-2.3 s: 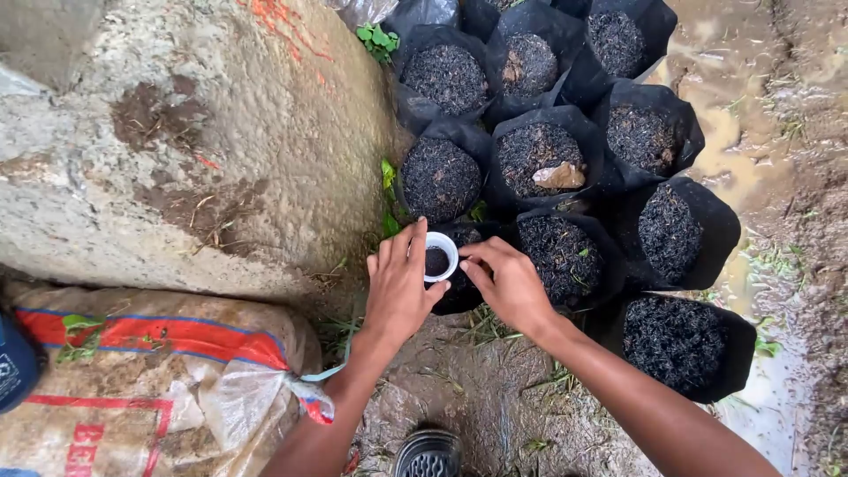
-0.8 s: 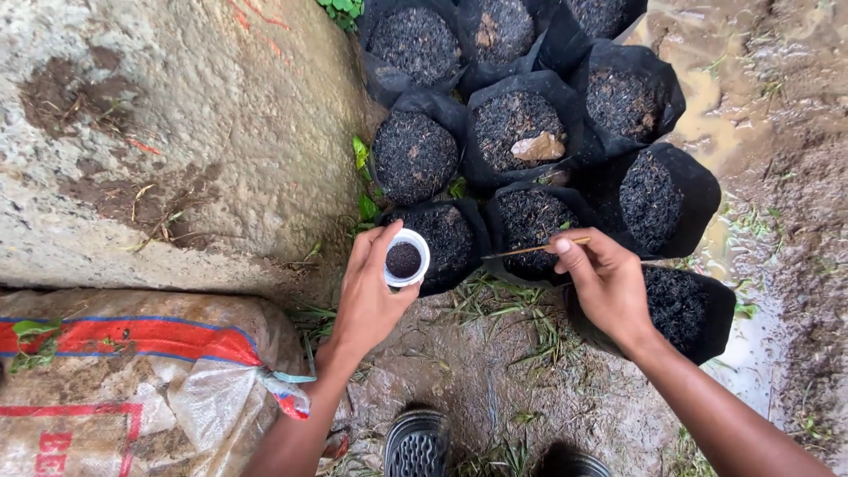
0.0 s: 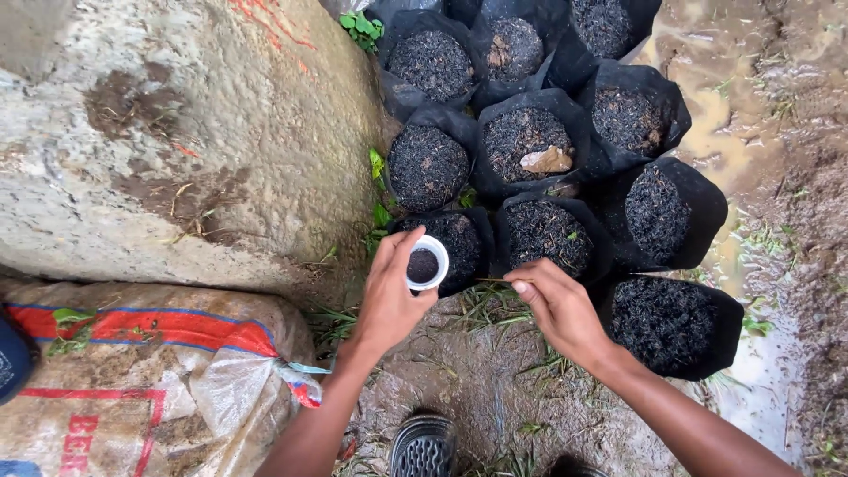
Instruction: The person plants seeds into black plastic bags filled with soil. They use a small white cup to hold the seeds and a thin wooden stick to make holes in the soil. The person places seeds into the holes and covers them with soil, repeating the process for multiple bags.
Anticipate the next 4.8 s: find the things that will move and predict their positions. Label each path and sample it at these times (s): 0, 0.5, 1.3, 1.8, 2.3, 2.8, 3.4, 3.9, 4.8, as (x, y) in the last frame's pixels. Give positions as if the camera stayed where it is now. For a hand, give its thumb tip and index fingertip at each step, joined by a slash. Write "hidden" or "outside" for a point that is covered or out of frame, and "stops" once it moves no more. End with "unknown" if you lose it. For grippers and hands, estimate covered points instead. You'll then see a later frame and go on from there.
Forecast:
small white cup of seeds: (424, 262) (518, 242) (699, 220) (675, 206) (695, 209) stops
thin wooden stick: (496, 281) (636, 226) (810, 249) (763, 234) (808, 232) (757, 325) (757, 322) (741, 317) (708, 324)
left hand: (430, 292)/(418, 229) (532, 272)/(544, 197) (714, 249)/(756, 197) (694, 233)/(727, 185) (712, 239)/(753, 189) (650, 302)/(663, 286) (624, 292)/(668, 273) (624, 293)/(666, 271) (601, 335)/(609, 340)
right hand: (519, 282)/(505, 282) (679, 218)/(648, 222) (835, 244)/(815, 250) (774, 231)/(760, 231) (834, 229)/(821, 231) (787, 334)/(767, 329) (774, 332)/(760, 323) (758, 324)/(740, 316) (721, 331)/(709, 321)

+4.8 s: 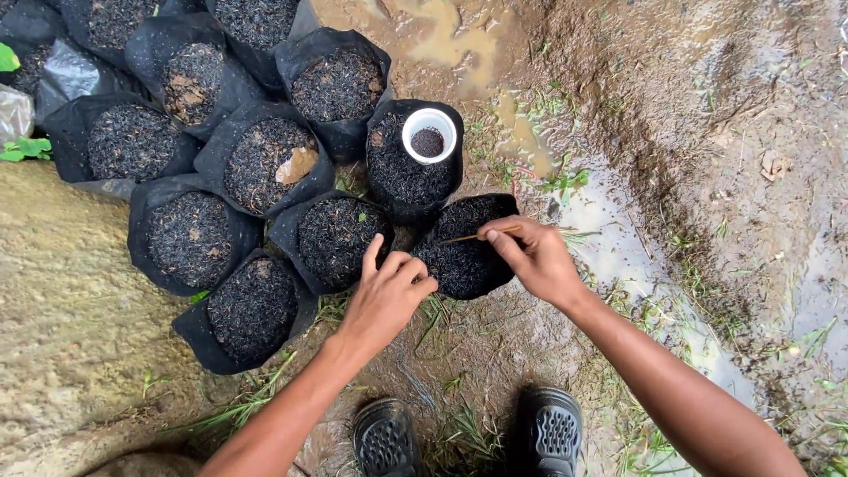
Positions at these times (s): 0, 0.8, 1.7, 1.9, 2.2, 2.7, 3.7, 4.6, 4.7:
thin wooden stick: (480, 236) (513, 264) (536, 248) (542, 243) (544, 239) (548, 223) (512, 215) (492, 232) (514, 231)
left hand: (420, 294)/(430, 294) (463, 309)/(474, 308) (503, 299)/(526, 285) (506, 299)/(526, 287) (504, 280)/(523, 274) (473, 205)/(506, 208) (472, 197)/(501, 199) (482, 199)/(489, 207) (477, 210)/(507, 218)
right hand: (492, 236)/(479, 232) (518, 262)/(511, 263) (527, 250)/(528, 253) (538, 245)/(532, 248) (549, 244)/(542, 245) (557, 228)/(548, 226) (531, 208)/(518, 213) (499, 228)/(489, 229) (523, 226)/(513, 234)

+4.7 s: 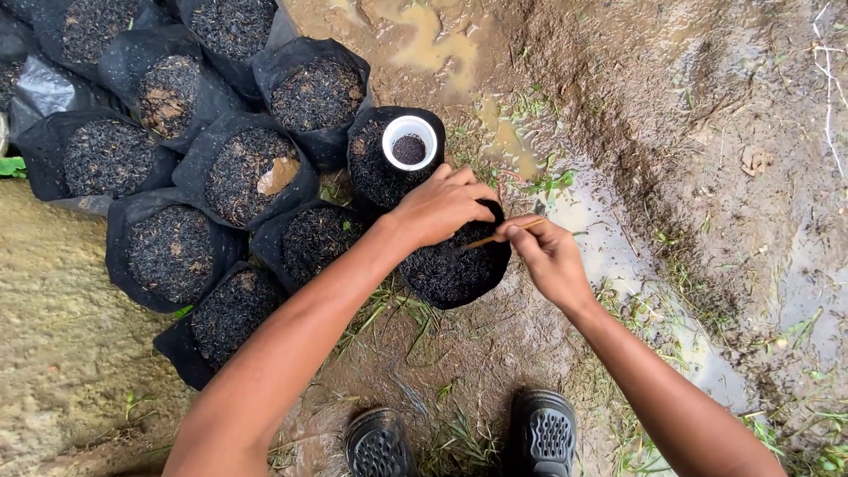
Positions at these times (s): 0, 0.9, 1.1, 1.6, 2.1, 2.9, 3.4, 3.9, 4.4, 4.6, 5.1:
thin wooden stick: (498, 236) (529, 238) (546, 243) (516, 251) (501, 268) (456, 275) (444, 259) (447, 236) (465, 212) (476, 210) (495, 222)
left hand: (462, 216)/(492, 222) (477, 223)/(518, 225) (478, 222)/(520, 225) (461, 316)/(475, 302) (437, 314)/(460, 305) (412, 316)/(431, 311) (397, 302)/(417, 294) (393, 293)/(416, 287) (388, 285)/(407, 275) (389, 283)/(406, 275) (415, 299)/(427, 293)
right hand: (507, 231)/(497, 239) (542, 239)/(533, 238) (543, 244)/(535, 245) (506, 255)/(517, 263) (493, 271)/(497, 275) (454, 278)/(456, 281) (438, 265)/(444, 267) (441, 241)/(439, 243) (462, 219)/(464, 224) (474, 217)/(476, 213) (489, 229)/(489, 230)

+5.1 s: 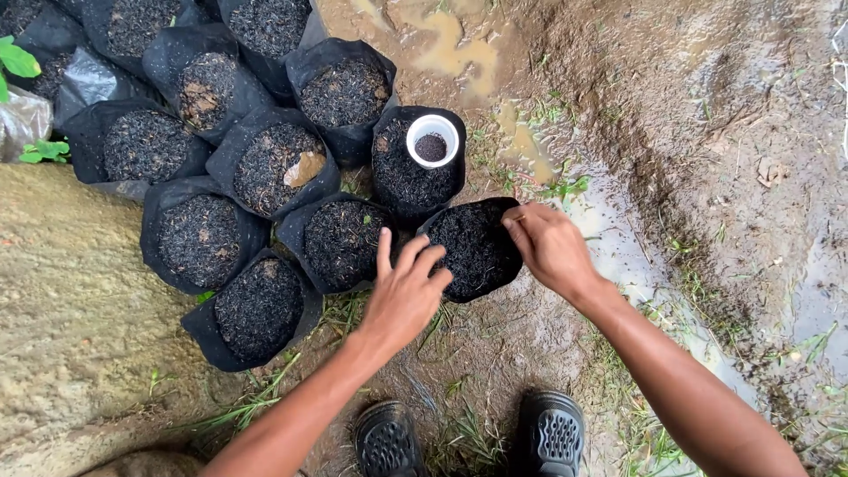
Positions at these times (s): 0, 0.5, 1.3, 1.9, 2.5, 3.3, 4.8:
thin wooden stick: (513, 219) (497, 227) (463, 263) (511, 248) (529, 243) (505, 281) (439, 294)
left hand: (433, 290)/(445, 285) (437, 305)/(450, 306) (425, 295)/(437, 295) (461, 309)/(473, 308) (482, 309)/(492, 307) (476, 314)/(487, 311) (366, 326)/(367, 320)
right hand: (507, 225)/(507, 227) (488, 231)/(490, 234) (457, 265)/(459, 267) (503, 253)/(505, 258) (524, 249)/(528, 253) (505, 288)/(508, 296) (446, 290)/(440, 297)

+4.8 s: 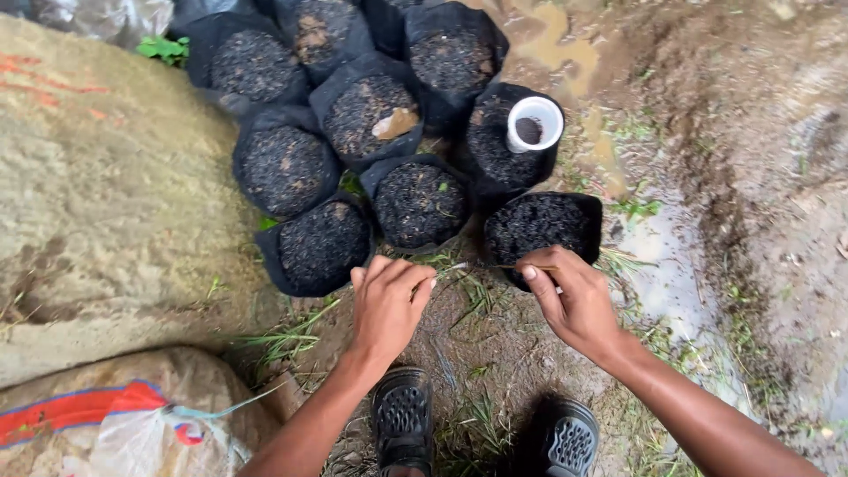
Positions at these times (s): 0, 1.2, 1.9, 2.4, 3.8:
thin wooden stick: (519, 268) (577, 260) (612, 253) (602, 220) (548, 238)
left hand: (430, 284)/(433, 279) (502, 279)/(517, 266) (543, 303)/(550, 291) (555, 289)/(574, 290) (483, 270)/(497, 271)
right hand: (528, 265)/(518, 271) (588, 256)/(579, 258) (609, 251)/(605, 259) (597, 222)/(597, 226) (546, 240)/(547, 241)

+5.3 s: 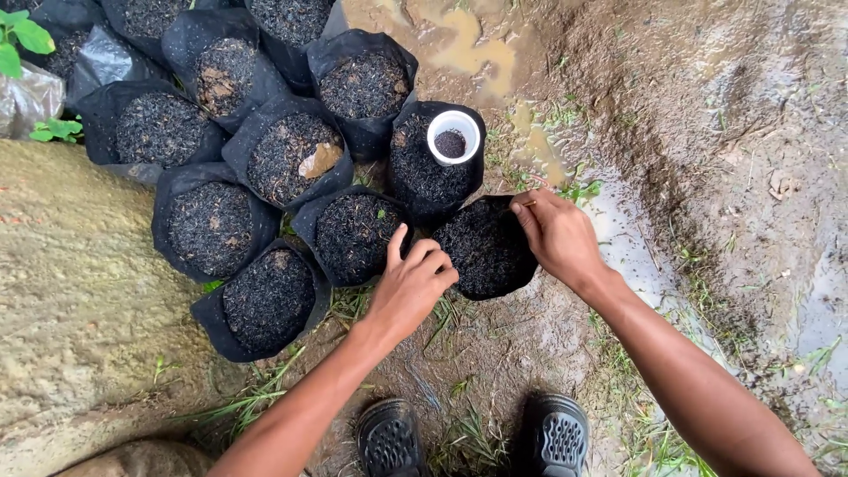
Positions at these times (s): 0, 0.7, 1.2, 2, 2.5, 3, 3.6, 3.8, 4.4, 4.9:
thin wooden stick: (522, 207) (550, 216) (548, 231) (534, 255) (513, 261) (492, 255) (514, 215) (539, 226) (557, 305) (557, 280)
left hand: (442, 289)/(453, 285) (521, 292)/(530, 277) (527, 290)/(542, 268) (487, 311)/(508, 297) (461, 312)/(481, 306) (433, 292)/(449, 288) (431, 262)/(439, 263) (466, 286)/(472, 272) (504, 305)/(504, 306) (507, 304)/(509, 303)
right hand: (513, 209)/(513, 210) (543, 216)/(543, 219) (545, 229)/(544, 233) (529, 260)/(531, 267) (506, 268)/(506, 273) (485, 259)/(489, 267) (510, 216)/(505, 219) (546, 227)/(535, 228) (571, 315)/(559, 312) (578, 284)/(567, 314)

